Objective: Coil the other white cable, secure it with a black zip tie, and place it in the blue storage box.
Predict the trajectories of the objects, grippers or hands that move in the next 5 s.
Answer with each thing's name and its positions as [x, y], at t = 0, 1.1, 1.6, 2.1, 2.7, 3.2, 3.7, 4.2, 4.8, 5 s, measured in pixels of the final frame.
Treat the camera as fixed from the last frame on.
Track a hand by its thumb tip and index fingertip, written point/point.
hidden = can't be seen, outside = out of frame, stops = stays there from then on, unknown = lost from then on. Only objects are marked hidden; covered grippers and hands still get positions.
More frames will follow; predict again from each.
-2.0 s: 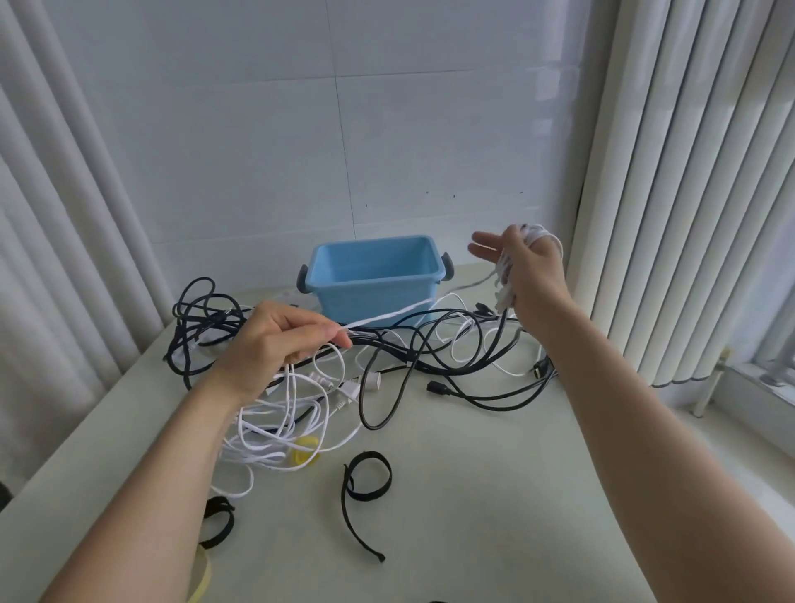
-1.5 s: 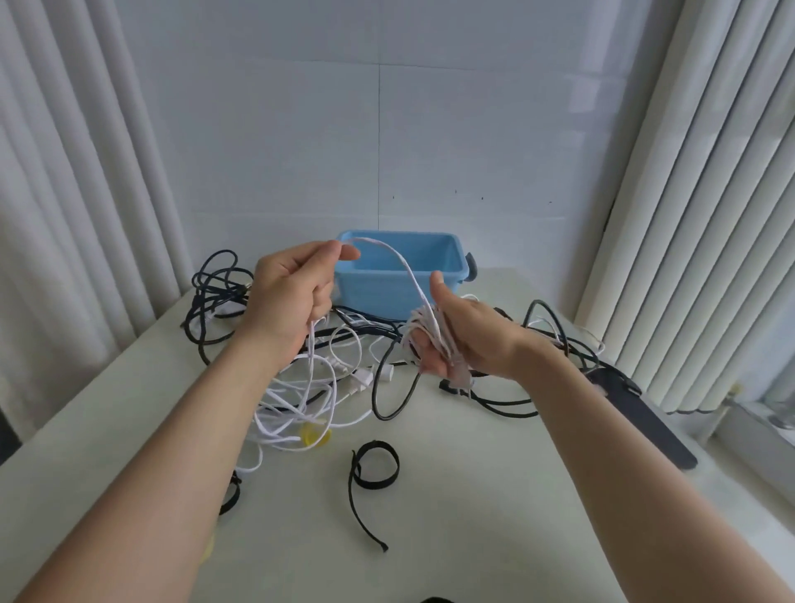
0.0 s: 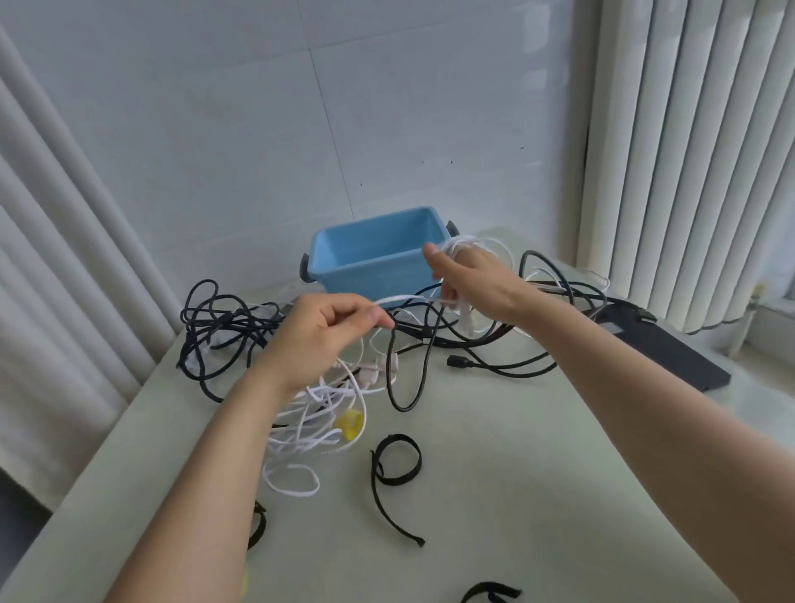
white extension cable: [470, 271] [398, 319] [469, 244] [491, 216] [396, 299] [466, 242] [511, 258] [504, 283] [514, 231] [509, 209]
loose thin white cable: [317, 420] [317, 420] [345, 397] [352, 378] [323, 364] [349, 353] [309, 349] [297, 341] [323, 338] [331, 328]
left hand: [380, 306]/[394, 321] [392, 337]/[395, 331] [395, 370]/[400, 364] [381, 344]/[391, 348] [353, 295]/[358, 290] [381, 337]/[343, 355] [273, 325]/[265, 340] [223, 323]/[220, 334] [256, 320]/[271, 318] [260, 305]/[276, 307]
right hand: [425, 246]/[448, 294] [377, 304]/[398, 322] [490, 199]/[501, 228] [469, 221]/[463, 235] [380, 331]/[397, 320] [452, 244]/[465, 261] [506, 240]/[519, 240] [492, 240]/[524, 261] [533, 201]/[531, 210] [485, 213]/[480, 229]

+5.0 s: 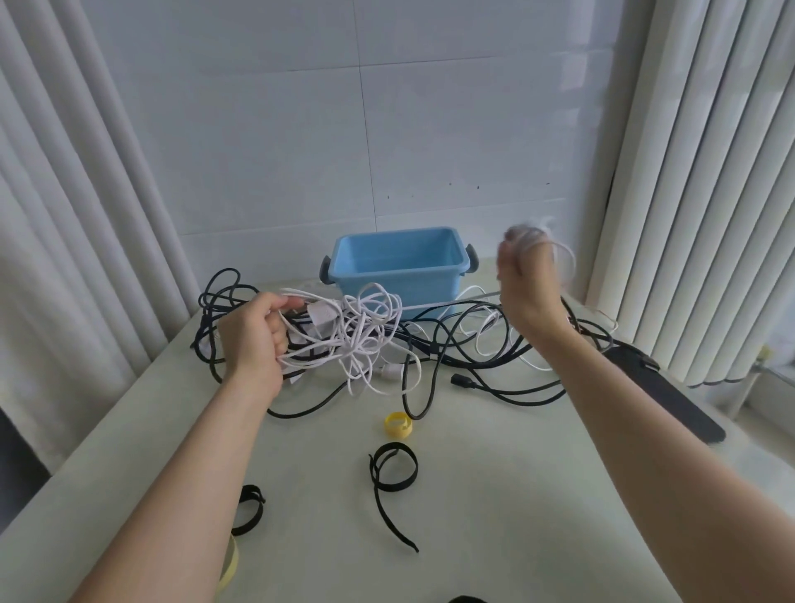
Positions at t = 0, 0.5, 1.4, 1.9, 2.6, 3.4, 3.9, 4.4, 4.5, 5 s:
white extension cable: [532, 244] [479, 297] [468, 317] [450, 342] [429, 250] [499, 223] [450, 194] [450, 100] [467, 92] [541, 178]
loose thin white cable: [352, 332] [326, 330] [371, 352] [375, 365] [352, 290] [263, 309] [303, 349] [346, 402] [352, 412] [324, 384]
left hand: [283, 300]/[298, 304] [255, 307]/[264, 310] [328, 300]/[321, 268] [388, 391]/[359, 307] [356, 259]/[368, 255] [208, 261]/[202, 261] [291, 324]/[286, 276] [435, 371]/[413, 326] [413, 375]/[398, 338] [379, 267]/[370, 314]
right hand: [507, 244]/[501, 257] [453, 306]/[480, 323] [449, 285]/[477, 298] [428, 301]/[449, 330] [380, 267]/[424, 289] [471, 229]/[499, 232] [418, 213]/[454, 210] [416, 118]/[456, 123] [432, 106]/[465, 114] [503, 205]/[528, 210]

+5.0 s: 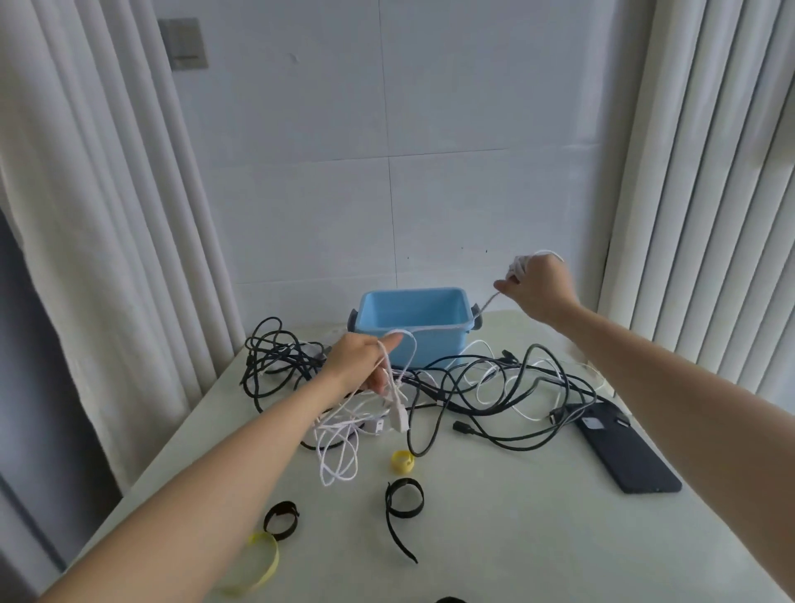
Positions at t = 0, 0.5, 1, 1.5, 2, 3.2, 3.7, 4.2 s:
white extension cable: [522, 270] [528, 303] [498, 314] [492, 288] [482, 296] [459, 272] [465, 381] [455, 385]
loose thin white cable: [350, 423] [358, 430] [365, 430] [373, 441] [363, 411] [366, 446] [362, 434] [360, 419]
left hand: [396, 332]/[388, 368] [360, 377]/[362, 384] [350, 343]/[371, 388] [406, 403]/[403, 418] [338, 282]/[351, 294] [409, 350]/[407, 361] [320, 352]/[348, 371] [319, 298]/[351, 360]
right hand: [495, 284]/[514, 291] [506, 317]/[529, 325] [476, 329]/[506, 332] [473, 301]/[494, 314] [460, 318]/[495, 317] [439, 292]/[441, 292] [437, 387]/[460, 398] [430, 381]/[456, 400]

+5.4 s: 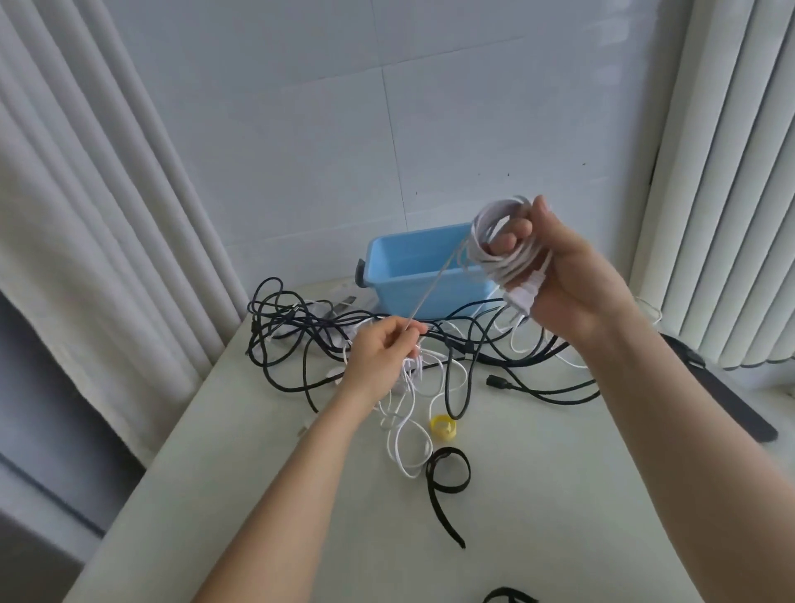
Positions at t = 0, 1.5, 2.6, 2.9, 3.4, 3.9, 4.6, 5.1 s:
white extension cable: [502, 240] [470, 264] [463, 357] [464, 308] [525, 249] [486, 280] [486, 271] [433, 318]
loose thin white cable: [407, 410] [407, 410] [404, 373] [403, 399] [406, 400] [381, 423] stops
left hand: [411, 330]/[424, 331] [427, 347]/[437, 349] [375, 314]/[379, 313] [396, 343]/[395, 342] [422, 395]/[431, 359] [402, 320]/[375, 271] [432, 326]/[450, 341] [445, 316]/[445, 334]
right hand: [536, 198]/[527, 219] [501, 213]/[501, 251] [425, 339]/[466, 360] [459, 265]/[502, 302] [565, 197]/[556, 233] [495, 216]/[498, 261] [504, 217]/[510, 257] [426, 291]/[437, 322]

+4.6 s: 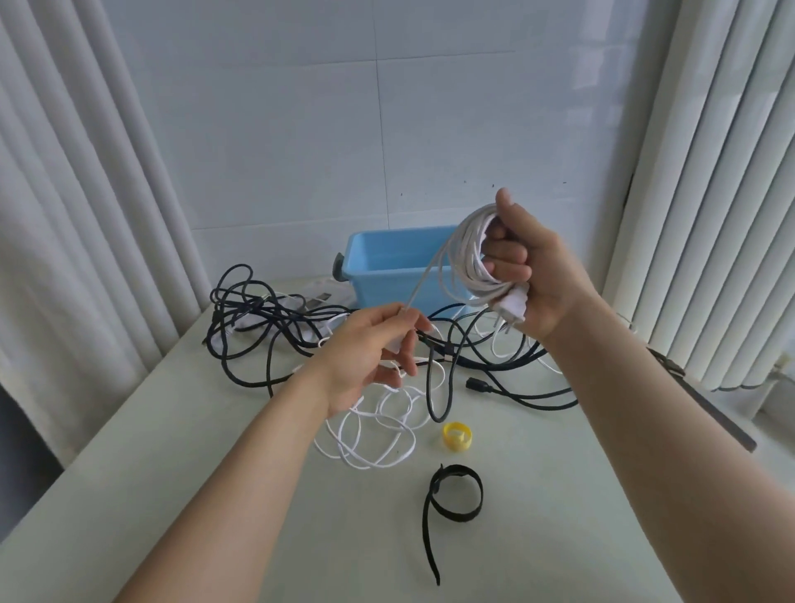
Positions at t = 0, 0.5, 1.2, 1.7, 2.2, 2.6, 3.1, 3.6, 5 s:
white extension cable: [481, 254] [421, 300] [424, 426] [546, 459] [548, 461] [544, 454] [540, 459] [526, 451] [498, 439]
curled black cable tie: [457, 492] [457, 492] [457, 492] [467, 494] [436, 479] [433, 550] [433, 550] [428, 558] [465, 470]
straighter black cable tie: [426, 530] [426, 530] [426, 530] [501, 534] [411, 427] [390, 431] [411, 501] [414, 518] [414, 518]
left hand: [417, 314]/[435, 331] [436, 295]/[433, 318] [412, 404]/[429, 392] [422, 495]/[469, 477] [420, 456]/[421, 475] [395, 435]/[403, 441] [393, 520]/[430, 497] [435, 562]/[434, 552] [453, 432]/[465, 414]
right hand: [504, 195]/[509, 236] [415, 270]/[425, 306] [419, 417]/[419, 426] [528, 428]/[556, 431] [511, 438]/[539, 447] [501, 429]/[539, 440] [502, 429]/[536, 447] [496, 422]/[509, 433] [484, 378]/[487, 416]

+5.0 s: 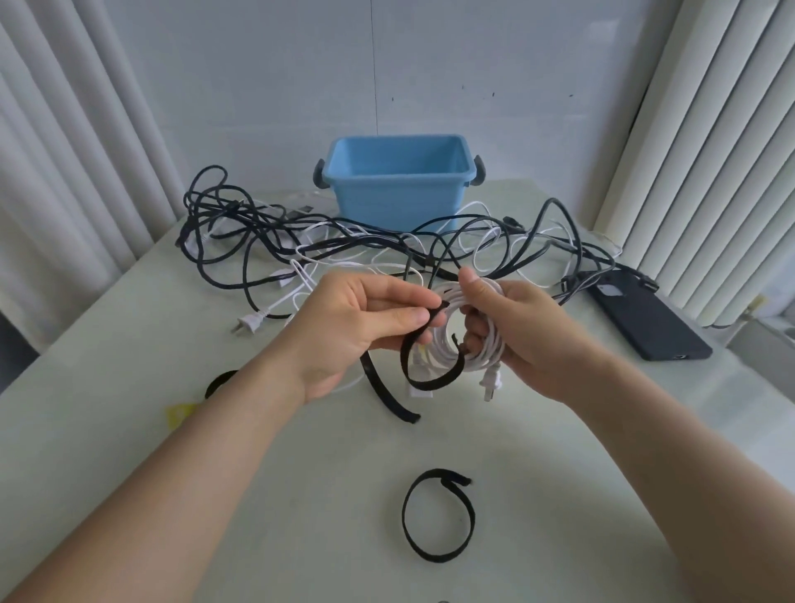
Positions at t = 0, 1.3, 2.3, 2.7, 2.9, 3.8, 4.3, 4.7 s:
white extension cable: [467, 331] [435, 356] [445, 341] [444, 343] [437, 344] [431, 340] [428, 344] [435, 334]
curled black cable tie: [430, 352] [442, 350] [437, 334] [432, 332] [440, 315] [436, 324] [427, 290] [437, 280]
left hand: [422, 318]/[435, 302] [424, 289]/[421, 256] [434, 302]/[411, 322] [432, 312]/[419, 283] [456, 365]/[435, 266] [426, 340]/[444, 290] [422, 314]/[421, 261] [439, 322]/[427, 251]
right hand: [458, 271]/[458, 310] [426, 319]/[443, 347] [441, 294]/[424, 324] [428, 323]/[429, 335] [432, 312]/[438, 344] [432, 331]/[428, 329] [420, 303]/[414, 315] [435, 301]/[434, 288]

